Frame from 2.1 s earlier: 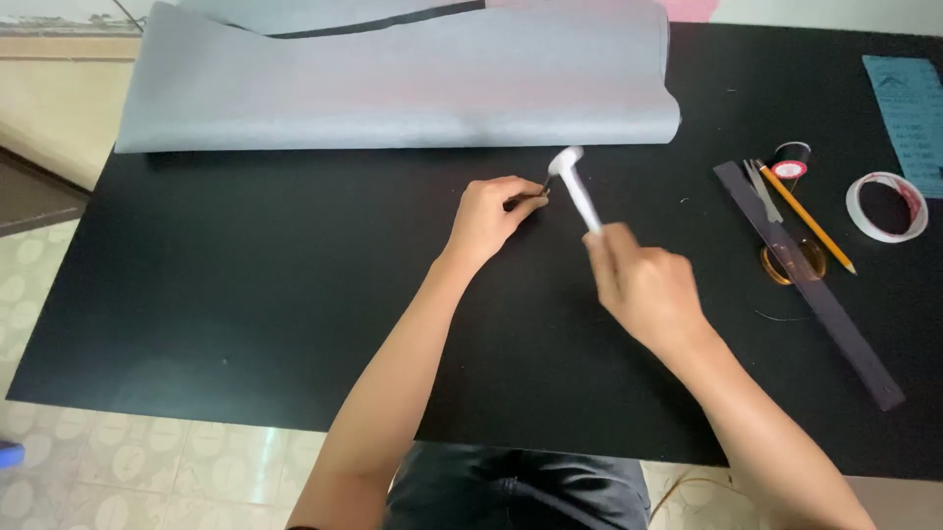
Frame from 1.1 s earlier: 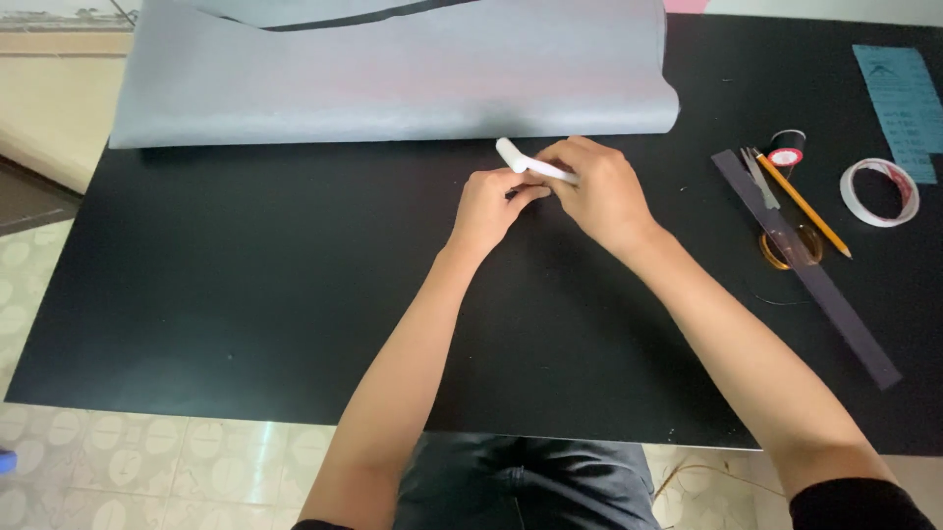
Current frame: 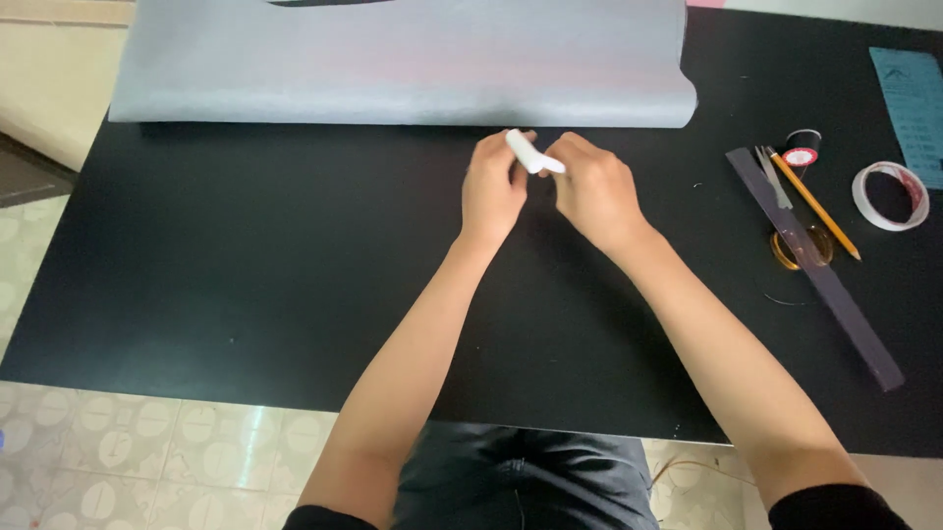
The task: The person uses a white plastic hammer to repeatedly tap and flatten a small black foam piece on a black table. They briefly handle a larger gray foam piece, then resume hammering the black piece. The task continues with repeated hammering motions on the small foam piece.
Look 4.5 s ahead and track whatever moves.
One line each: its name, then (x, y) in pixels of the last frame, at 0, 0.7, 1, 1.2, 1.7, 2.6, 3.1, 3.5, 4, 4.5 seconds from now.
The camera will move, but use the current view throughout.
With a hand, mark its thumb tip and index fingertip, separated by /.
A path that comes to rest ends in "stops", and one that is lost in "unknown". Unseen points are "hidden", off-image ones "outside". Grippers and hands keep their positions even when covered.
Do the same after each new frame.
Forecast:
white plastic hammer: (545, 162) (600, 157) (637, 167) (638, 166) (558, 195) (602, 230) (606, 213) (535, 197) (549, 173) (566, 172)
thin metal punch tool: hidden (584, 186) (618, 203) (620, 198) (556, 216) (591, 216) (568, 207) (558, 199) (563, 196) (570, 189)
small black foam piece: (530, 180) (562, 208) (596, 220) (598, 214) (540, 226) (545, 214) (545, 210) (548, 211) (547, 211) (546, 197)
left hand: (523, 158)/(534, 138) (555, 184)/(567, 175) (497, 150)/(516, 125) (485, 148)/(502, 115) (553, 189)/(565, 181) (549, 206)/(563, 189) (546, 203)/(563, 186) (549, 205)/(560, 189) (536, 205)/(544, 161) (567, 207)/(559, 182)
right hand: (550, 162)/(548, 171) (592, 163)/(598, 178) (631, 169)/(638, 195) (639, 173)/(639, 194) (569, 187)/(562, 206) (593, 213)/(582, 213) (601, 204)/(594, 205) (564, 191)/(563, 185) (567, 175)/(577, 186) (570, 173)/(577, 186)

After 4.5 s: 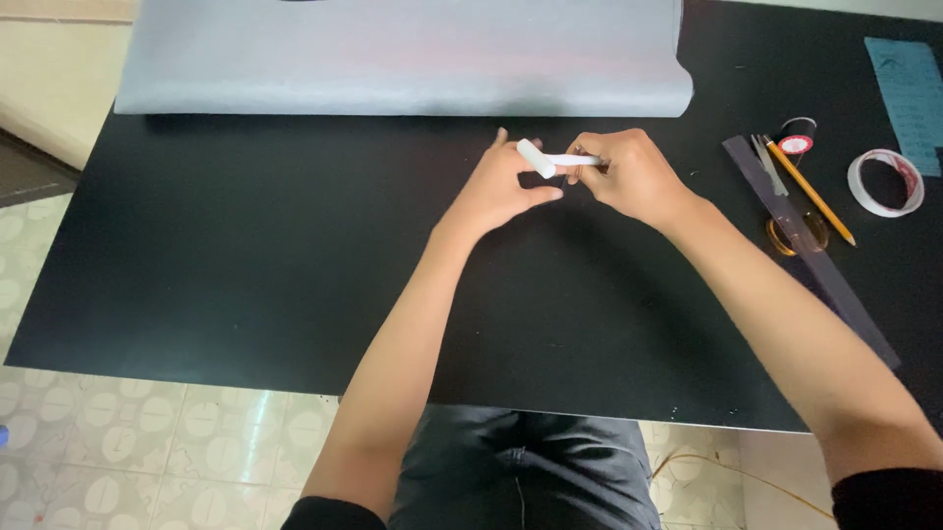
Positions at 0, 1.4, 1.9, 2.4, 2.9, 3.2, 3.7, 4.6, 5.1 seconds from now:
white plastic hammer: (561, 159) (596, 165) (667, 137) (606, 161) (669, 135) (664, 138) (603, 160) (670, 145) (630, 148)
right hand: (566, 160)/(573, 173) (630, 198)/(623, 198) (691, 186)/(670, 174) (635, 201)/(628, 210) (687, 181)/(666, 179) (686, 191)/(663, 186) (636, 197)/(636, 205) (684, 195)/(667, 187) (604, 178)/(612, 151)

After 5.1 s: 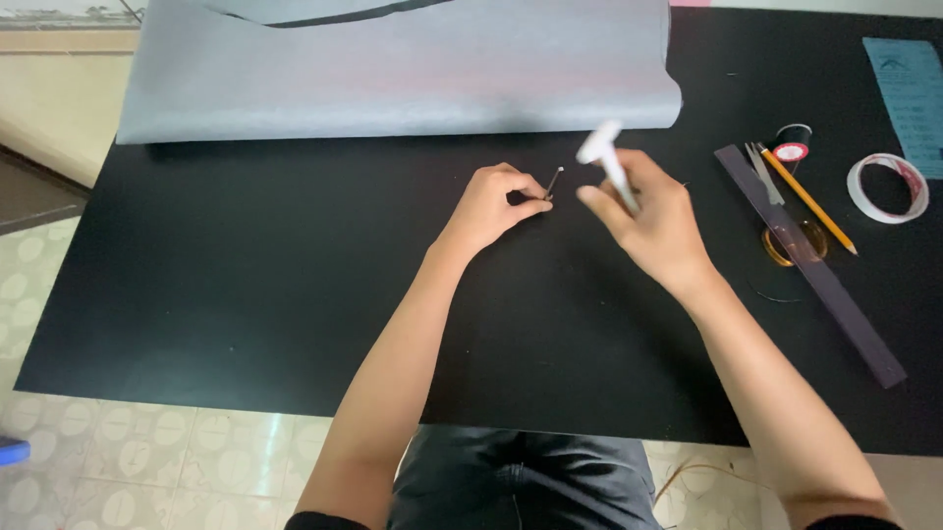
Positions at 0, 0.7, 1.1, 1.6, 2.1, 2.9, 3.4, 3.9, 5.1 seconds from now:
white plastic hammer: (613, 166) (535, 156) (562, 145) (544, 159) (560, 148) (557, 161) (614, 197) (536, 231) (548, 170)
thin metal punch tool: (554, 181) (532, 192) (549, 191) (543, 200) (547, 193) (545, 198) (561, 203) (541, 213) (559, 183)
left hand: (547, 209)/(545, 199) (509, 180)/(530, 172) (496, 165)/(521, 145) (529, 183)/(542, 171) (540, 202)/(549, 202) (539, 201)/(548, 199) (538, 195)/(550, 196) (539, 199)/(549, 197) (558, 202)/(551, 192)
right hand: (588, 196)/(595, 169) (529, 170)/(552, 188) (548, 158)/(560, 182) (532, 172)/(545, 192) (549, 162)/(555, 184) (540, 162)/(550, 191) (582, 197)/(584, 199) (547, 215)/(553, 209) (554, 175)/(556, 174)

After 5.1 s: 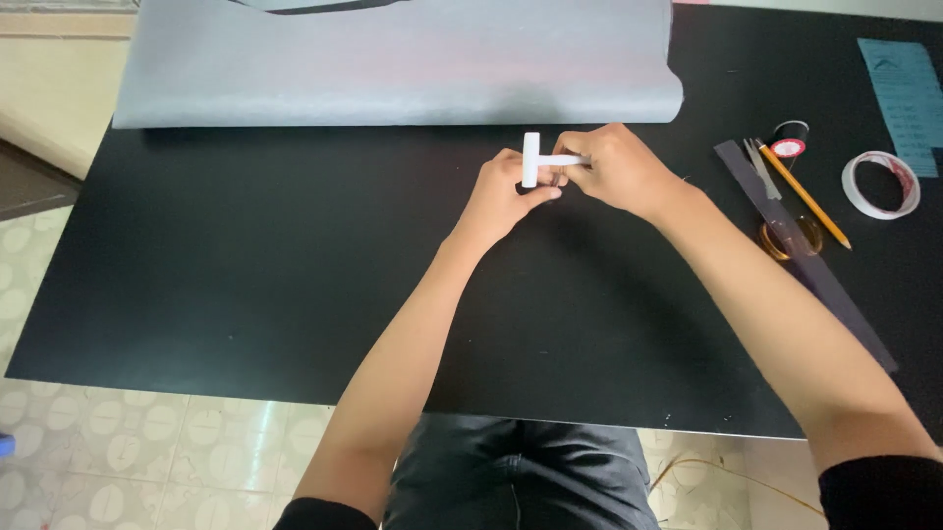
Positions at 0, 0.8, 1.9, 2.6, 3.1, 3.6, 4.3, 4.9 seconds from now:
white plastic hammer: (551, 160) (622, 136) (645, 138) (619, 149) (586, 164) (681, 141) (656, 143) (590, 168)
right hand: (557, 165)/(559, 165) (646, 168)/(630, 166) (654, 179)/(634, 174) (633, 191)/(628, 194) (613, 196)/(612, 205) (681, 182)/(651, 188) (678, 182)/(650, 190) (611, 201)/(608, 220)

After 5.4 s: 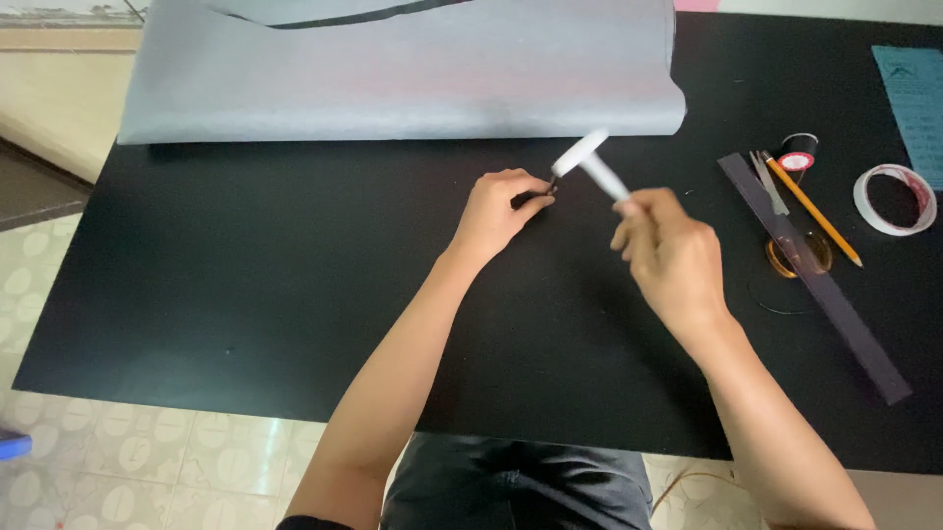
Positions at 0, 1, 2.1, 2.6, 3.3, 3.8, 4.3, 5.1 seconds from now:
white plastic hammer: (601, 174) (571, 153) (548, 193) (565, 175) (573, 172) (623, 155) (622, 154) (666, 139)
thin metal punch tool: (553, 183) (560, 192) (558, 200) (563, 193) (568, 186) (571, 173) stops
left hand: (551, 199)/(553, 190) (542, 200)/(554, 191) (547, 203)/(555, 186) (541, 204)/(548, 201) (564, 204)/(564, 193) (565, 203)/(571, 193) (563, 199)/(572, 190) (558, 195)/(565, 186)
right hand: (633, 212)/(617, 211) (571, 161)/(567, 158) (565, 188)/(565, 184) (582, 178)/(578, 175) (577, 183)/(577, 179) (647, 190)/(621, 176) (643, 185)/(622, 191) (681, 182)/(651, 172)

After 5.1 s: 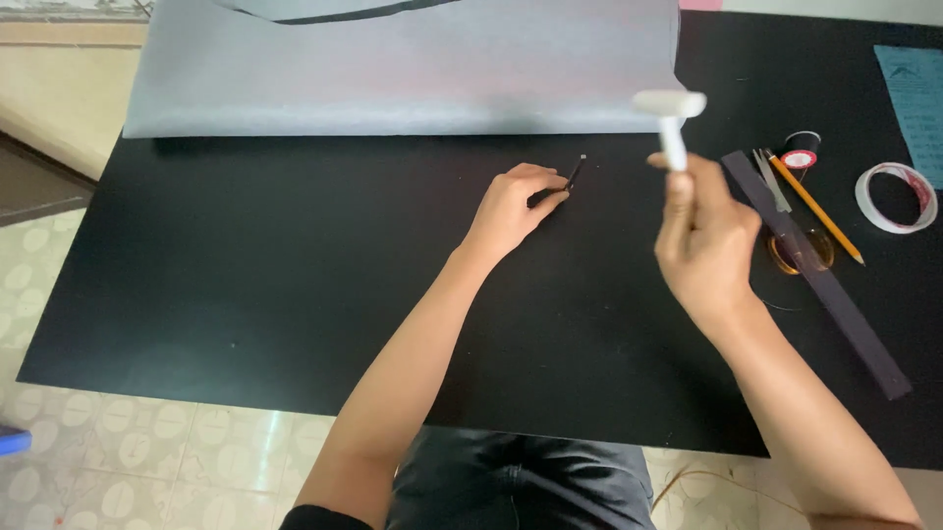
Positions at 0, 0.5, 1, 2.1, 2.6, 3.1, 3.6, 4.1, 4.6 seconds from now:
white plastic hammer: (672, 135) (616, 158) (800, 106) (623, 172) (706, 147) (622, 183) (676, 155) (645, 165) (648, 160)
thin metal punch tool: (576, 172) (577, 172) (580, 198) (570, 173) stops
right hand: (687, 178)/(657, 168) (636, 191)/(620, 198) (758, 156)/(771, 108) (640, 217)/(647, 213) (695, 194)/(685, 194) (648, 209)/(650, 211) (676, 203)/(671, 210) (674, 199)/(668, 215) (661, 201)/(662, 220)

